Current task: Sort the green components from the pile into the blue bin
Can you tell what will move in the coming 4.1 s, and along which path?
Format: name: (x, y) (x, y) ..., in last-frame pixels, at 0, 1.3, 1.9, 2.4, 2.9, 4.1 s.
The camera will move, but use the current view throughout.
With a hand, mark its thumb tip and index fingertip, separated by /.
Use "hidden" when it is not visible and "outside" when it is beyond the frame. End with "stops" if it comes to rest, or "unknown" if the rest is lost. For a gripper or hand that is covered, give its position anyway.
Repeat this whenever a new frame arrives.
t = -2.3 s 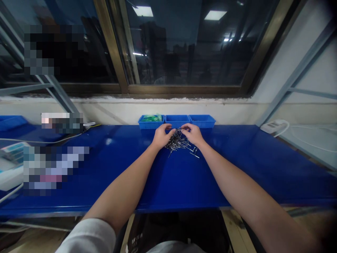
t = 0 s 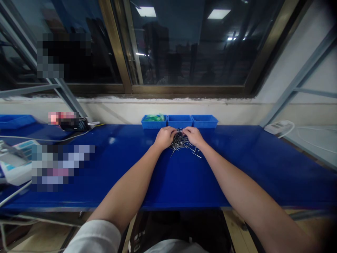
left hand: (176, 132)/(177, 132) (173, 132)/(168, 131) (181, 138)/(174, 132) unknown
right hand: (183, 130)/(182, 133) (197, 128)/(199, 120) (194, 130)/(196, 120) (196, 129)/(197, 121) (199, 125)/(200, 120) (182, 136)/(183, 137)

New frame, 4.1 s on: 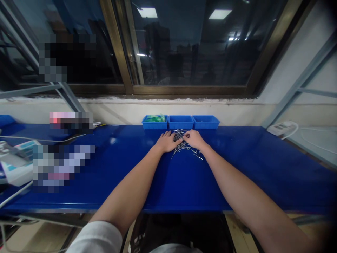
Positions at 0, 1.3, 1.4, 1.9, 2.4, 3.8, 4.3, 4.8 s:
left hand: (183, 140)/(176, 133) (183, 136)/(184, 135) (182, 136)/(182, 135) (179, 133)/(179, 133) (181, 133)/(179, 133) (184, 144)/(177, 133) unknown
right hand: (184, 137)/(184, 138) (181, 133)/(184, 131) (181, 133)/(184, 132) (182, 133)/(182, 131) (184, 133)/(181, 131) (183, 135)/(186, 129) (184, 135)/(184, 135) (184, 130)/(185, 136)

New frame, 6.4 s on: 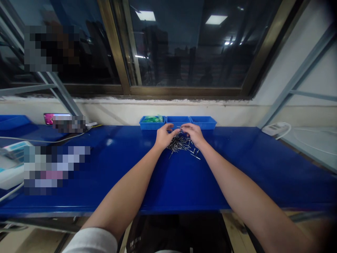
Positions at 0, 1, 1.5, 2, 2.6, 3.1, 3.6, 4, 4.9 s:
small metal screw: hidden hidden hidden hidden hidden hidden hidden (181, 133) (190, 127)
left hand: (179, 130)/(174, 126) (177, 136)/(169, 133) (183, 145)/(178, 134) (184, 146)/(179, 134) (183, 146)/(179, 134) (183, 145)/(180, 136) (181, 147)/(180, 136) (179, 138)/(180, 132) (173, 130)/(173, 127)
right hand: (183, 129)/(181, 127) (184, 135)/(186, 122) (180, 136)/(180, 133) (178, 136)/(178, 137) (177, 139)/(177, 137) (180, 138)/(178, 139) (180, 138)/(180, 140) (181, 133)/(180, 136) (190, 130)/(189, 126)

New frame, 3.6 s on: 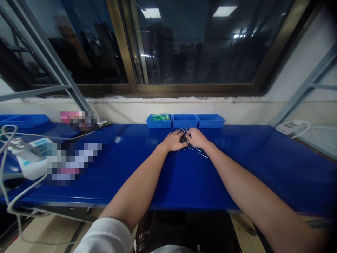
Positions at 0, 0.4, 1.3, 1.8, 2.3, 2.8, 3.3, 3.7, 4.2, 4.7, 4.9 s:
small metal screw: hidden (187, 131) (197, 125) hidden hidden hidden hidden hidden hidden hidden hidden
left hand: (188, 144)/(186, 134) (186, 136)/(187, 130) (179, 128)/(179, 124) (183, 135)/(179, 129) (188, 140)/(182, 132) (188, 142)/(183, 132) (188, 142)/(183, 132) (187, 137)/(183, 130) (185, 133)/(185, 136) (183, 127)/(184, 129) (185, 127)/(185, 129)
right hand: (186, 136)/(187, 138) (188, 131)/(186, 133) (197, 128)/(196, 123) (197, 130)/(198, 120) (189, 135)/(190, 136) (187, 136)/(189, 137) (188, 135)/(188, 137) (188, 131)/(188, 134) (186, 128)/(186, 132) (185, 130)/(186, 128) (187, 129)/(187, 128)

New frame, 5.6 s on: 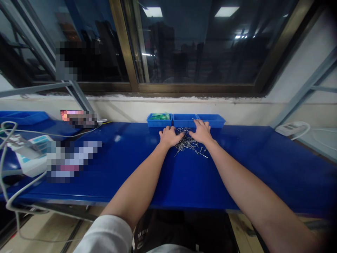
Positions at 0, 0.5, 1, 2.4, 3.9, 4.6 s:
left hand: (184, 133)/(176, 130) (187, 137)/(183, 131) (190, 141)/(185, 132) (185, 133)/(187, 132) (187, 138)/(182, 132) (187, 140)/(184, 133)
right hand: (190, 131)/(192, 120) (188, 134)/(188, 131) (188, 133)/(187, 131) (187, 132)/(187, 131) (190, 134)/(191, 130) (187, 137)/(188, 137)

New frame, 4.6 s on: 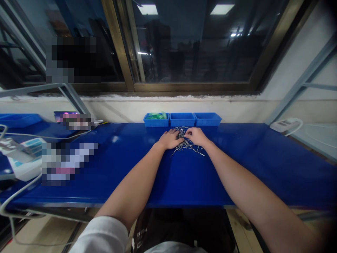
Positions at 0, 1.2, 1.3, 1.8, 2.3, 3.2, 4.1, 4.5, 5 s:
small metal screw: hidden (182, 128) (182, 129) (190, 122) hidden hidden hidden hidden hidden
left hand: (184, 139)/(181, 132) (182, 130)/(182, 131) (182, 130)/(182, 131) (179, 129)/(175, 121) (178, 131)/(173, 126) (184, 136)/(180, 129) (186, 141)/(184, 132) (182, 132)/(184, 130) (180, 130)/(182, 130)
right hand: (184, 135)/(185, 136) (183, 128)/(185, 128) (183, 128)/(184, 128) (189, 125)/(189, 119) (189, 129)/(191, 117) (187, 131)/(188, 127) (184, 135)/(185, 136) (186, 127)/(188, 134) (185, 127)/(185, 128)

